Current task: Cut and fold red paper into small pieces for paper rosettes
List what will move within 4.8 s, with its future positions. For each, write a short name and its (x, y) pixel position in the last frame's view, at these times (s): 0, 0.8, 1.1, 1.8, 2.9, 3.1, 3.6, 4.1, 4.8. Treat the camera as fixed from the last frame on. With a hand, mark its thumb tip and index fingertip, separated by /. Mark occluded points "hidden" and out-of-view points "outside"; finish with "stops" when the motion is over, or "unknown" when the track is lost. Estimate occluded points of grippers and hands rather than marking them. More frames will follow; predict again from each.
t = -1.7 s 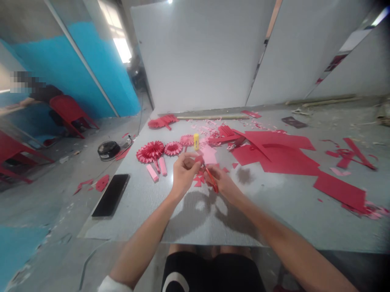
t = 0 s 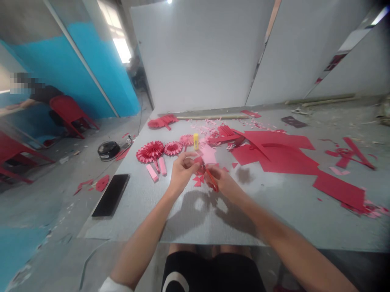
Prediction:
left hand: (202, 162)/(198, 156) (202, 164)/(201, 169) (202, 166)/(201, 171) (203, 166)/(202, 171) (201, 162)/(198, 164) (198, 160)/(195, 156) (198, 162)/(194, 158) (198, 164)/(194, 160) (201, 166)/(198, 159)

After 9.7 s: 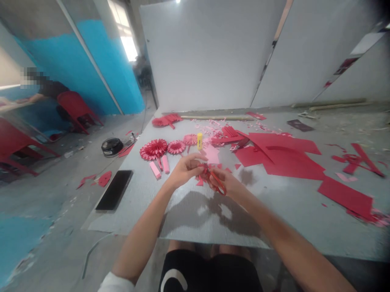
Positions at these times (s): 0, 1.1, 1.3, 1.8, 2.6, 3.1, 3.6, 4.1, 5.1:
orange-handled scissors: (215, 179) (214, 180) (214, 180) (215, 181) (215, 184) (216, 188) (219, 187) (216, 179) (216, 179)
left hand: (206, 168)/(207, 161) (202, 166)/(202, 158) (202, 165)/(201, 156) (200, 165)/(199, 156) (200, 169)/(202, 160) (199, 177)/(203, 169) (202, 174)/(204, 165) (207, 168)/(205, 177) (205, 164)/(204, 172)
right hand: (209, 177)/(208, 179) (207, 177)/(208, 178) (207, 177)/(209, 178) (207, 176)/(209, 179) (207, 183)/(211, 184) (207, 188)/(212, 189) (210, 187)/(214, 187) (209, 176)/(210, 179) (208, 175)/(209, 177)

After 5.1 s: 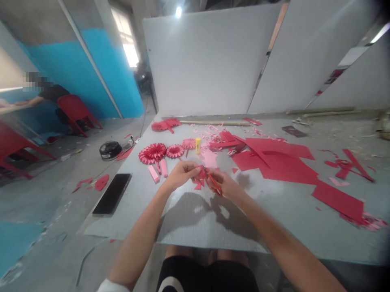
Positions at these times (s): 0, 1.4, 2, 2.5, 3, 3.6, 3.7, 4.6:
left hand: (202, 168)/(201, 176) (198, 167)/(197, 166) (199, 172)/(197, 166) (201, 172)/(200, 165) (202, 171)/(202, 165) (200, 170)/(200, 163) (201, 172)/(201, 165) (200, 170)/(200, 162)
right hand: (206, 178)/(207, 181) (205, 181)/(208, 184) (206, 186)/(210, 188) (206, 182)/(208, 186) stops

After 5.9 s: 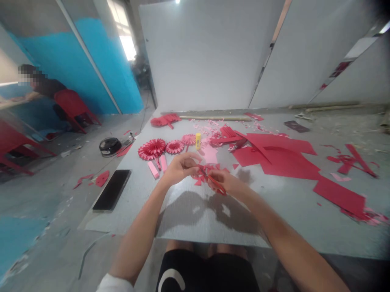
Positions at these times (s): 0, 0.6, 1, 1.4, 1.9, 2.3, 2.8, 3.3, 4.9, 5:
left hand: (201, 169)/(202, 161) (202, 167)/(201, 165) (203, 165)/(202, 171) (204, 167)/(203, 173) (204, 166)/(202, 171) (202, 164)/(200, 168) (201, 164)/(198, 158) (200, 165)/(199, 158) (203, 167)/(205, 159) (203, 168)/(205, 159)
right hand: (206, 182)/(210, 184) (207, 179)/(210, 181) (206, 177)/(207, 178) stops

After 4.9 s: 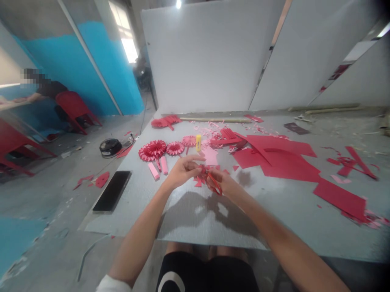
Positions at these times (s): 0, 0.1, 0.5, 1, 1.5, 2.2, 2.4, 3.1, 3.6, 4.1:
right hand: (205, 177)/(206, 180) (205, 178)/(207, 181) (206, 177)/(207, 180) (205, 180)/(207, 180) (206, 182)/(208, 183) (207, 186)/(209, 188) (206, 186)/(210, 188) (205, 176)/(205, 179) stops

